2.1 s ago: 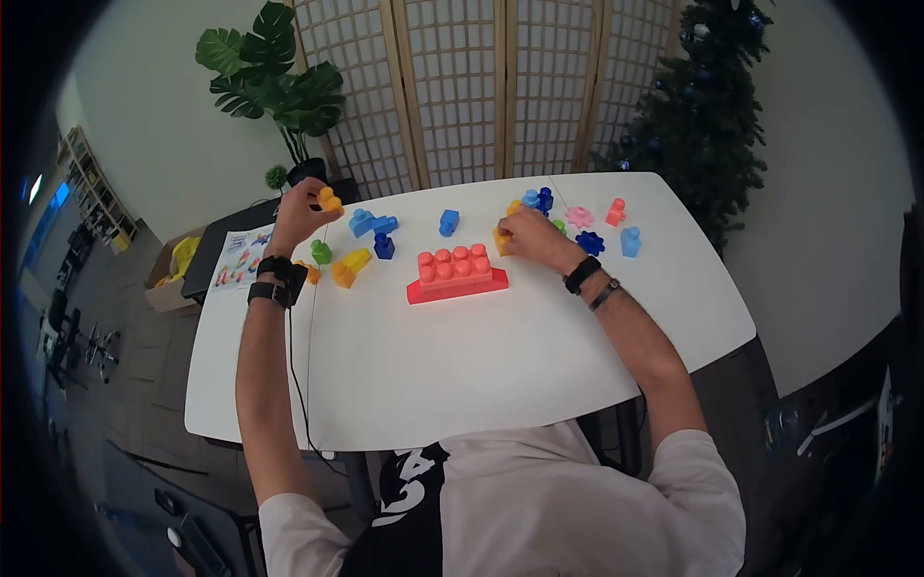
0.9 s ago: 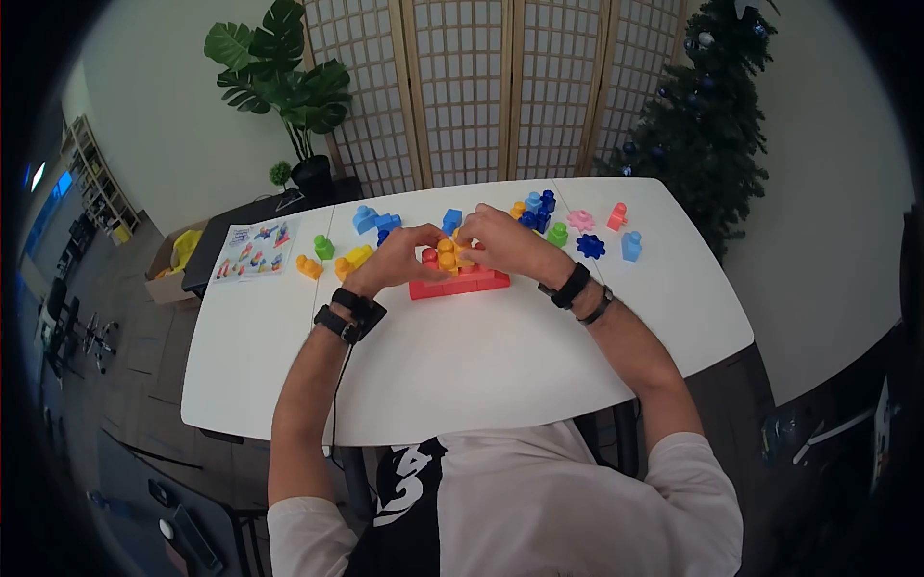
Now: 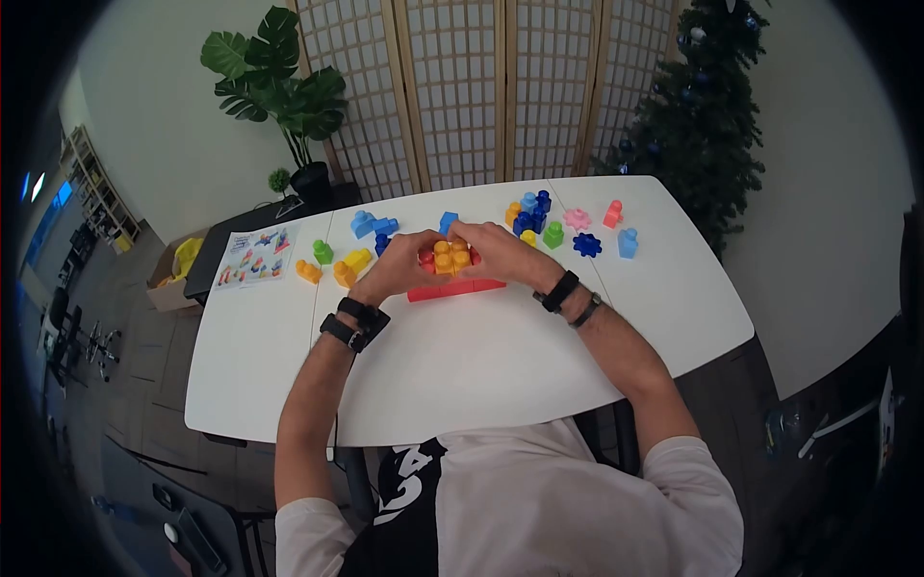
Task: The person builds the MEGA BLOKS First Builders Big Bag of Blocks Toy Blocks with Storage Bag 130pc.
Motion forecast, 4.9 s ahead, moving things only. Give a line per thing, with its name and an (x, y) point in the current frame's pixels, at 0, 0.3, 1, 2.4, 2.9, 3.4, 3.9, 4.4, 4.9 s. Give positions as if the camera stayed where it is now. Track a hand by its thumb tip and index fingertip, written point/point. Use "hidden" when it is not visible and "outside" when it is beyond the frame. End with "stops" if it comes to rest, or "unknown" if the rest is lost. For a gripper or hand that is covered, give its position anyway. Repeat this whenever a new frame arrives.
orange one-stud block: (344, 274) (344, 274) (341, 273) (422, 250) stops
orange one-stud block: (513, 212) (507, 210) (497, 205) (475, 242) stops
orange two-stud block: (308, 271) (308, 271) (308, 271) (308, 271) (308, 271) (308, 271) (308, 271) (304, 276) (416, 220)
left hand: (447, 278)/(445, 241) (435, 266)/(424, 207) (340, 266)/(331, 257) (422, 249)/(425, 234) (421, 250)/(425, 234) (422, 253)/(421, 229) (294, 263)/(302, 250) (294, 268)/(295, 262) (403, 213)/(401, 204)
right hand: (461, 269)/(457, 240) (472, 217)/(469, 204) (500, 202)/(502, 193) (474, 241)/(472, 227) (476, 246)/(478, 230) (476, 246)/(478, 232) (477, 245)/(479, 229) (477, 245)/(478, 230) (471, 225)/(466, 212)

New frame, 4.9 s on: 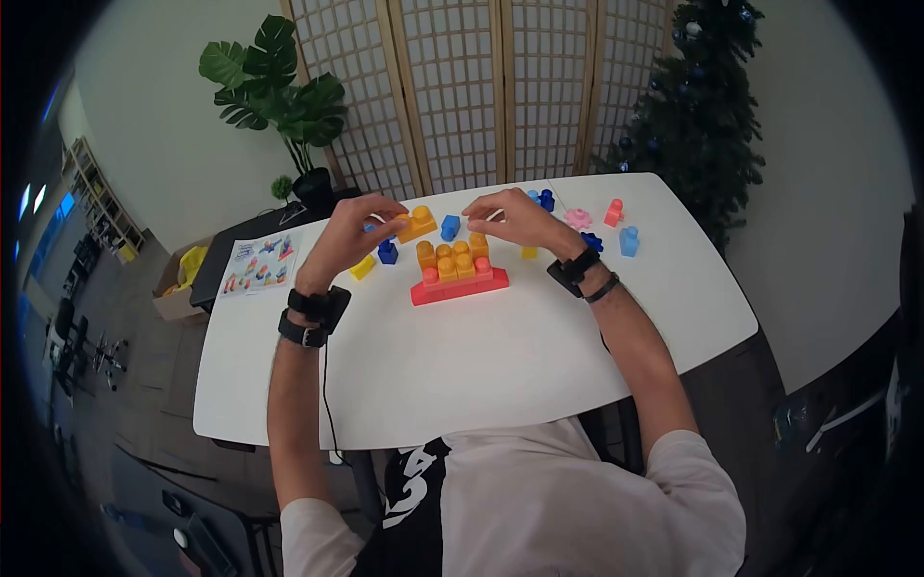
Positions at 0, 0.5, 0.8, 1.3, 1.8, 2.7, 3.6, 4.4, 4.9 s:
orange two-stud block: (416, 224) (453, 244) stops
left hand: (403, 217)/(401, 208) (442, 237)/(442, 229) (443, 243)/(444, 233) (456, 274)/(451, 233) (452, 282)/(446, 241) (450, 283)/(439, 252) (451, 284)/(440, 252) (452, 287)/(448, 234) (380, 210)/(354, 170)
right hand: (472, 227)/(467, 214) (465, 234)/(459, 228) (467, 239)/(464, 232) (463, 281)/(453, 235) (468, 281)/(454, 236) (469, 282)/(454, 234) (471, 281)/(455, 238) (469, 284)/(455, 236) (525, 209)/(524, 191)

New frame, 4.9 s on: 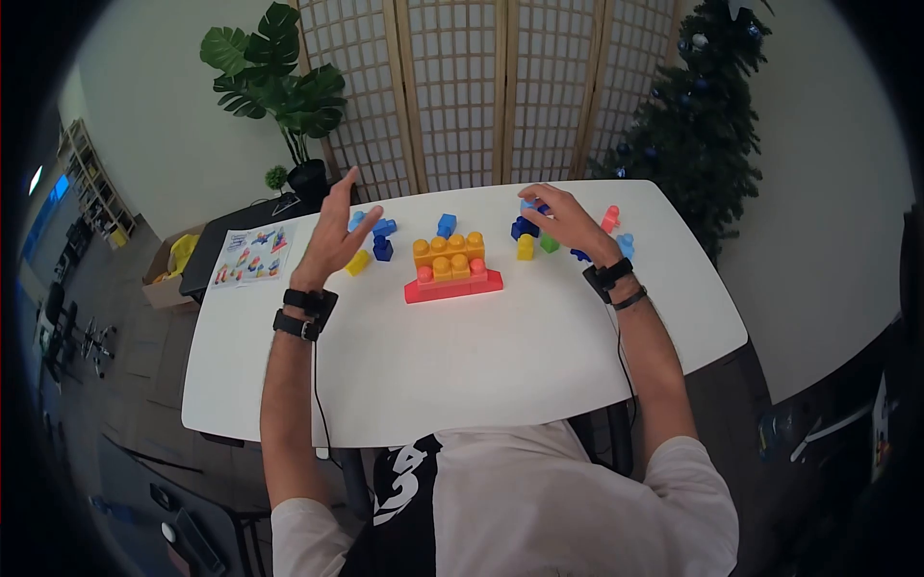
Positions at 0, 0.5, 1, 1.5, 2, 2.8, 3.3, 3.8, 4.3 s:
yellow one-stud block: (357, 263) (357, 263) (355, 289) (418, 237) stops
yellow one-stud block: (525, 247) (525, 247) (531, 257) (498, 213) (474, 232) stops
dark blue one-stud block: (383, 248) (383, 248) (383, 248) (383, 248) (383, 248) (383, 248) (383, 248) (383, 249) (423, 208)
dark blue one-stud block: (520, 228) (520, 228) (520, 228) (520, 228) (520, 228) (520, 228) (520, 228) (516, 229) (474, 184)
left hand: (378, 208)/(353, 166) (357, 259)/(347, 245) (350, 293)/(348, 276) (416, 246)/(412, 225) (419, 251)/(416, 229) (417, 255)/(413, 209) (343, 235)/(336, 211) (380, 248)/(384, 230) (420, 203)/(419, 183)
right hand: (523, 213)/(523, 195) (525, 245)/(522, 227) (532, 265)/(525, 247) (496, 225)/(495, 205) (475, 242)/(472, 224) (484, 215)/(481, 194) (547, 212)/(548, 201) (517, 227)/(516, 214) (487, 177)/(490, 163)

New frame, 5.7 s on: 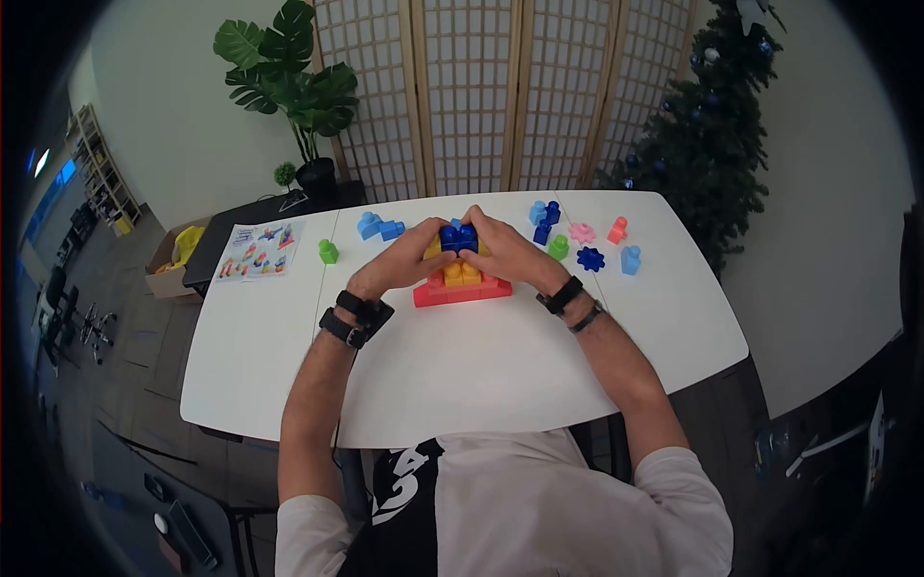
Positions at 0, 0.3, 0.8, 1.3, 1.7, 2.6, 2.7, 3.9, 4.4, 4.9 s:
green one-stud block: (328, 251) (328, 251) (328, 251) (326, 251) (325, 251) (429, 226) stops
green one-stud block: (557, 247) (557, 247) (557, 247) (556, 247) (555, 247) (487, 220) stops
dark blue one-stud block: (541, 234) (541, 234) (541, 234) (541, 234) (541, 234) (541, 234) (541, 234) (541, 234) (535, 245) (502, 238)
dark blue one-stud block: (553, 212) (553, 212) (553, 212) (553, 212) (553, 212) (553, 212) (553, 212) (553, 211) (545, 238) (514, 237)
left hand: (453, 252)/(451, 227) (454, 254)/(450, 230) (451, 254)/(449, 231) (398, 205)/(385, 179) (335, 257)/(324, 244) (439, 242)/(430, 229) (439, 242)/(430, 229) (381, 235)/(378, 216) (385, 214)/(379, 198) (409, 233)/(406, 220)
right hand: (463, 248)/(469, 225) (463, 248)/(468, 224) (462, 253)/(468, 224) (507, 218)/(513, 198) (555, 251)/(557, 232) (487, 234)/(483, 214) (487, 236)/(482, 214) (538, 206)/(552, 189) (535, 260)/(536, 229) (503, 251)/(509, 229)

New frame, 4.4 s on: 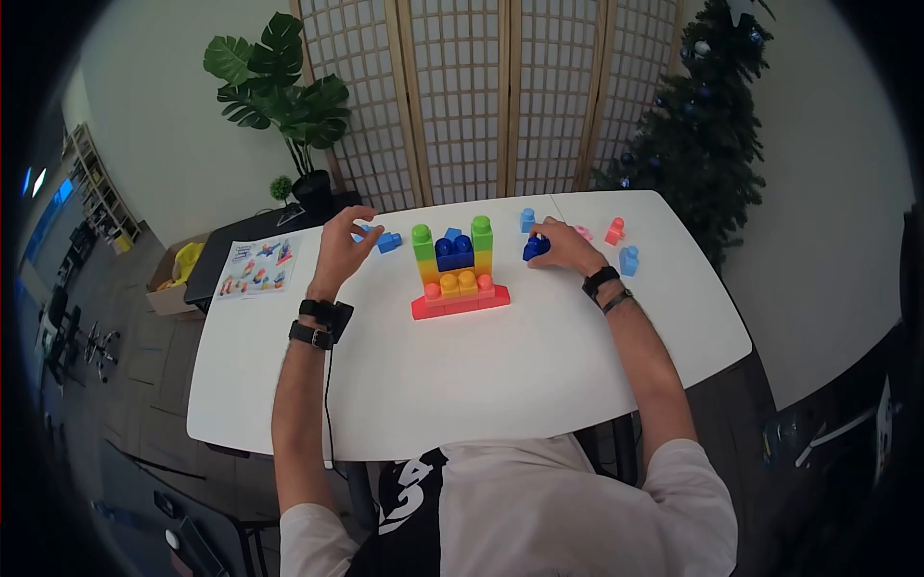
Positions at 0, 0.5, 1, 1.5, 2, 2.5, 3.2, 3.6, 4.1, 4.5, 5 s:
dark blue one-stud block: (531, 251) (497, 246) (480, 237) (456, 225) (418, 206) (439, 236) (440, 238) (441, 240) (440, 248) stops
dark blue one-stud block: (541, 242) (510, 243) (505, 227) (497, 206) (485, 178) (458, 231) (461, 235) (460, 237) stops
medium blue one-stud block: (453, 234) (453, 234) (453, 234) (453, 234) (453, 234) hidden hidden hidden hidden hidden (489, 204)
left hand: (380, 226)/(373, 210) (405, 244)/(401, 231) (431, 259)/(432, 246) (424, 264)/(424, 248) (422, 213)/(419, 191) (445, 248)/(441, 228) (447, 249)/(440, 232) (448, 257)/(440, 234) (412, 230)/(419, 207) (384, 248)/(384, 226) (386, 234)/(375, 220)
right hand: (532, 265)/(532, 234) (500, 257)/(505, 235) (455, 246)/(449, 242) (466, 248)/(461, 239) (490, 180)/(489, 158) (460, 239)/(457, 216) (461, 254)/(459, 216) (457, 254)/(457, 217) (449, 228)/(442, 208) (454, 245)/(455, 239) (487, 207)/(490, 195)

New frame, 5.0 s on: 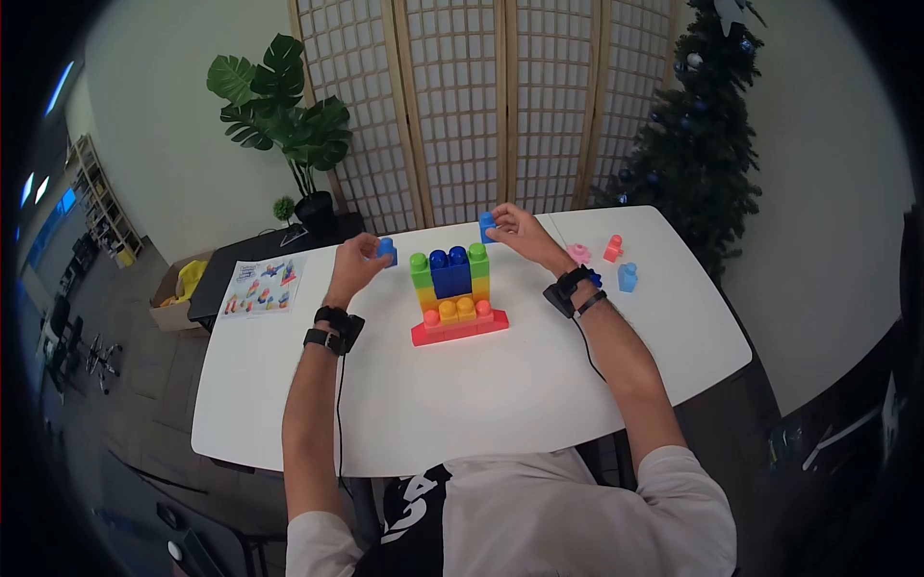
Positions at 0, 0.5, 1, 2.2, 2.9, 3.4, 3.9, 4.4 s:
medium blue one-stud block: (385, 251) (437, 249) (437, 248) (438, 250) (439, 258) stops
medium blue one-stud block: (488, 226) (460, 206) (461, 233) (457, 246) (459, 254) stops
wide light blue rounded block: (366, 259) (366, 259) (366, 259) (366, 259) (377, 266) (436, 215) (447, 233) (446, 234)
light blue one-stud block: (526, 240) (526, 240) (526, 240) (526, 240) (526, 240) (526, 240) (526, 240) (512, 219)
left hand: (388, 256)/(378, 243) (437, 259)/(435, 235) (440, 265)/(439, 244) (440, 268)/(438, 246) (382, 267)/(372, 249) (441, 220)/(440, 196) (452, 242)/(448, 217) (452, 242)/(447, 218)
right hand: (486, 229)/(489, 217) (462, 212)/(459, 189) (460, 239)/(459, 215) (452, 269)/(451, 247) (542, 208)/(537, 208) (554, 203)/(547, 206) (542, 214)/(539, 213) (503, 226)/(510, 205)

